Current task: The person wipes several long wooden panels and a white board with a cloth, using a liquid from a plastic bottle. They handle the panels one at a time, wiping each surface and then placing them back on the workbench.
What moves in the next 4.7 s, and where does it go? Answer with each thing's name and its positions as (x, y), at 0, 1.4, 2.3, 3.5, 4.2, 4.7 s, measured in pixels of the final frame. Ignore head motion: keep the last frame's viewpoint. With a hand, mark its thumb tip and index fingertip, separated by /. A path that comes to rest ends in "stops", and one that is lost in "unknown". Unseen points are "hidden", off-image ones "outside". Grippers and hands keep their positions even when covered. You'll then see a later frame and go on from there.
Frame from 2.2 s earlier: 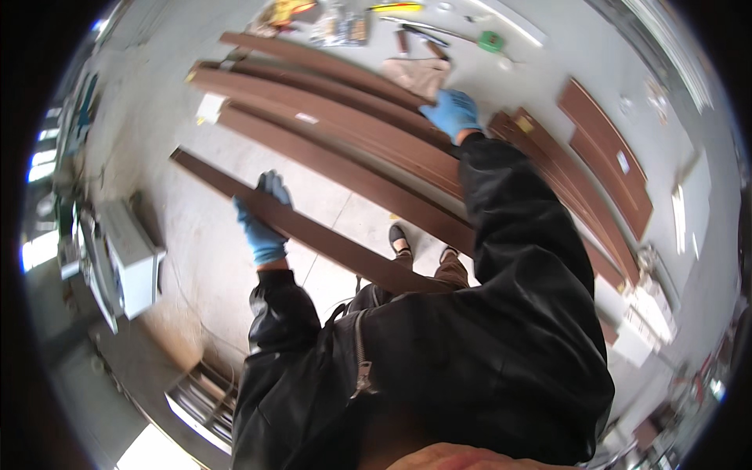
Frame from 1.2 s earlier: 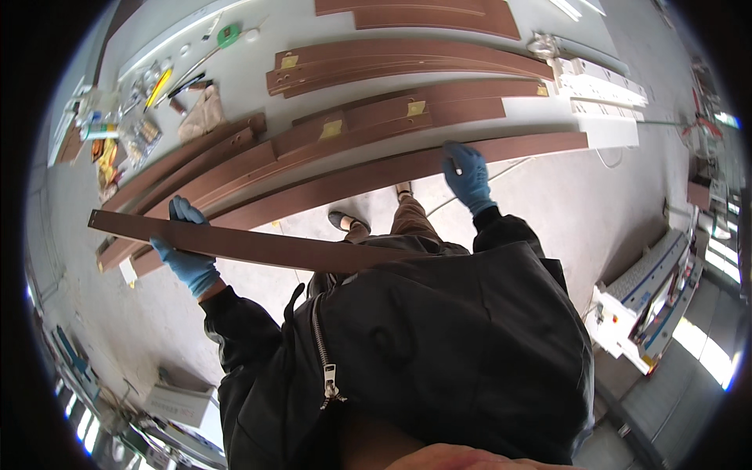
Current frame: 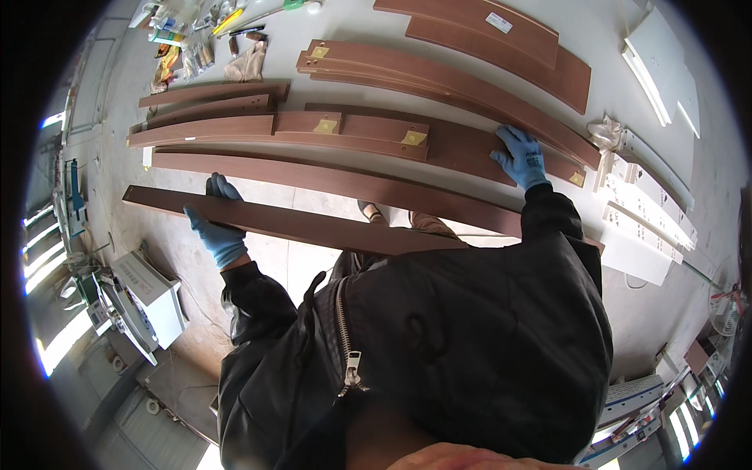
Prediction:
long brown plank with drilled ends: (288, 224) (287, 213) (217, 236) (190, 185) (177, 113) (218, 93)
brown plank with yellow end tag: (461, 139) (444, 104) stops
left hand: (185, 209)/(211, 179) (193, 202)/(216, 178) (163, 254)/(175, 235) (141, 189)/(156, 176) (147, 118)/(163, 100) (194, 93)/(202, 92)
right hand: (496, 152)/(501, 130) (495, 131)/(503, 109) (268, 124)/(253, 97) (272, 139)/(258, 113) (217, 127)/(213, 98) (234, 105)/(234, 77)

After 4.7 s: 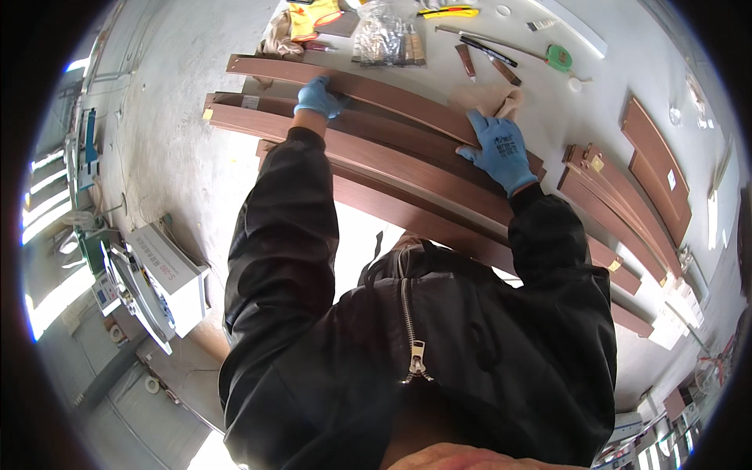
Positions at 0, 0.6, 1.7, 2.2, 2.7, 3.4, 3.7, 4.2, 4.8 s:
long brown plank with drilled ends: (394, 100) (381, 97) (366, 165) (376, 164) (437, 171) (606, 267) (632, 316) (645, 348) (665, 336)
left hand: (325, 74)/(333, 76) (305, 72)/(308, 69) (276, 155)/(284, 153) (293, 149)/(303, 144) (301, 130)/(322, 118) (577, 234)/(586, 211) (620, 287)/(626, 275) (652, 345)/(650, 337) (668, 328)/(665, 319)
right hand: (462, 150)/(472, 113) (439, 136)/(455, 114) (423, 246)/(426, 232) (434, 237)/(441, 211) (480, 251)/(490, 230) (602, 313)/(626, 308) (628, 341)/(648, 346) (634, 372)/(642, 377) (661, 364)/(665, 363)

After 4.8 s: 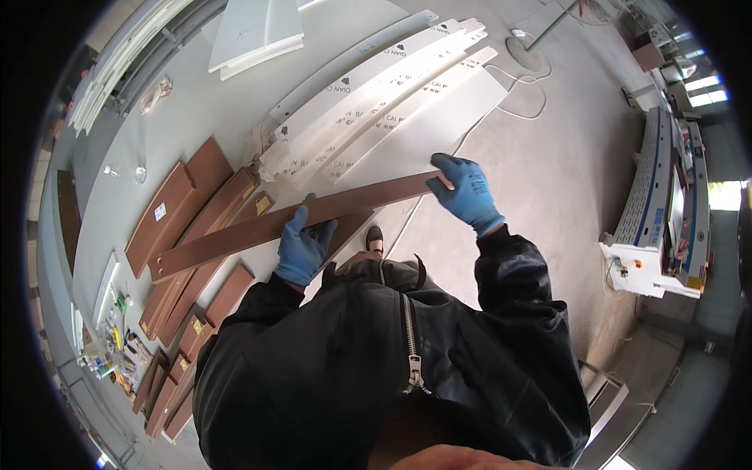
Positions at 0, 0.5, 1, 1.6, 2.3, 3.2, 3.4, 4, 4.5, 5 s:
long brown plank with drilled ends: (320, 209) (409, 125) (406, 97) (395, 91) (383, 102) (378, 109) (375, 112) (396, 106) stops
narrow white panel with QIAN CHAN film: (358, 78) (358, 78) (358, 78) (358, 78) (373, 82) (356, 72) (354, 76) (351, 81) stops
left hand: (304, 204)/(314, 194) (392, 126)/(400, 123) (401, 93)/(405, 89) (384, 94)/(391, 92) (381, 98)/(388, 98) (384, 100)/(391, 98) (384, 99)/(390, 97) (389, 111)/(386, 112) (379, 109)/(382, 105) (382, 108)/(384, 105)
right hand: (432, 178)/(437, 163) (455, 119)/(450, 97) (447, 83)/(437, 64) (430, 78)/(420, 61) (413, 66)/(387, 43) (389, 56)/(366, 42) (385, 61)/(364, 47) (386, 89)/(372, 71) (387, 90)/(375, 76) (373, 68)/(361, 55)

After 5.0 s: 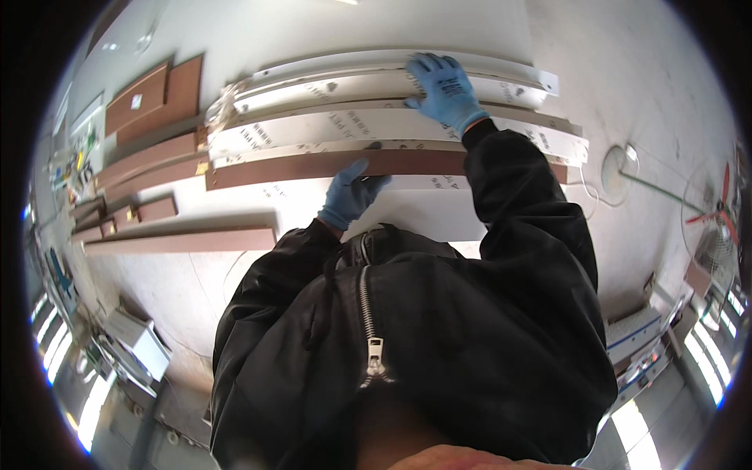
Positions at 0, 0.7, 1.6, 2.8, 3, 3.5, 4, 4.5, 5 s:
long brown plank with drilled ends: (382, 161) (365, 219) (389, 210) (366, 201) (356, 199) (367, 204) (371, 189) (390, 183) (397, 186)
long white panel with CAI PET film: (394, 125) (394, 125) (386, 136) (376, 127) (369, 121) (378, 66) (385, 72) (397, 87) (397, 87)
wide white board with holes and printed film: (390, 145) (390, 145) (390, 145) (390, 145) (390, 145) (390, 145) (390, 145) (390, 145) (407, 125)
left hand: (361, 161)/(374, 152) (355, 215)/(372, 202) (372, 222)/(376, 201) (361, 202)/(375, 192) (374, 207)/(379, 188) (369, 204)/(382, 191) (369, 188)/(383, 188) (364, 180)/(383, 183) (367, 188)/(380, 187)
right hand: (409, 94)/(411, 66) (413, 154)/(397, 113) (395, 149)/(391, 121) (393, 143)/(388, 104) (397, 139)/(393, 99) (404, 88)/(396, 45) (394, 91)/(389, 52) (561, 125)/(584, 127) (576, 127)/(581, 142)

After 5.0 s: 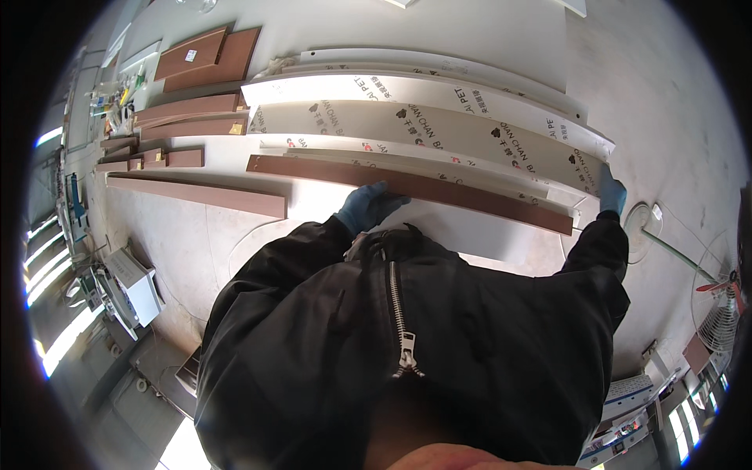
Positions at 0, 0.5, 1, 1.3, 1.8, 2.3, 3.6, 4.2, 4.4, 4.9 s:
wide white board with holes and printed film: (432, 128) (445, 126) (451, 123) (436, 134) (447, 124) (434, 117) (415, 173) (280, 264) (256, 276) (199, 263)
left hand: (382, 180)/(395, 183) (383, 177)/(395, 183) (379, 181)/(394, 187) (383, 180)/(397, 193) (410, 110)/(429, 114) (417, 97)/(433, 100) (346, 222)/(338, 206) (226, 307)/(236, 292) (212, 316)/(221, 308) (162, 287)/(169, 282)
right hand: (601, 165)/(604, 182) (624, 175)/(617, 182) (616, 156)/(613, 166) (600, 168)/(595, 178) (614, 178)/(602, 171) (588, 175)/(585, 171) (631, 129)/(649, 127) (264, 239)/(256, 222) (209, 270)/(208, 254) (148, 251)/(155, 250)

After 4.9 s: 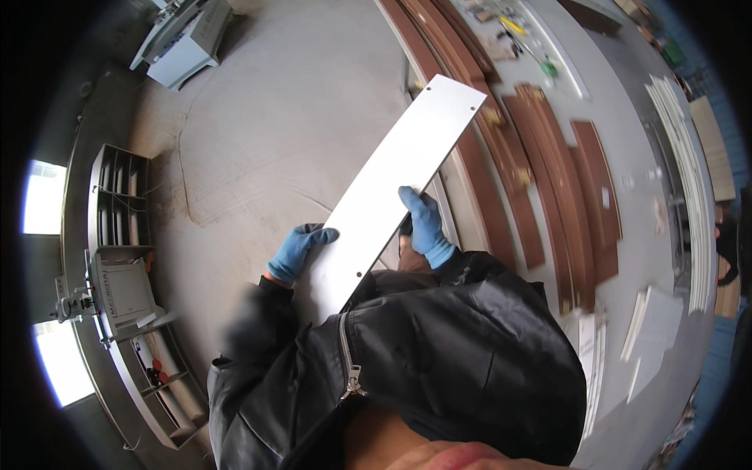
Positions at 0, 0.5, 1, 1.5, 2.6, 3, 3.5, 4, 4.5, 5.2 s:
wide white board with holes and printed film: (353, 241) (293, 80) (286, 7) outside outside outside outside (598, 9) (618, 62) (589, 82)
left hand: (335, 233)/(339, 236) (276, 80)/(286, 89) (278, 5)/(281, 13) outside outside outside outside (608, 12)/(609, 17) (641, 60)/(642, 64) (651, 116)/(649, 116)
right hand: (404, 193)/(393, 194) (322, 43)/(319, 54) outside outside outside outside outside (590, 6)/(592, 12) (596, 32)/(597, 41) (577, 44)/(576, 54)

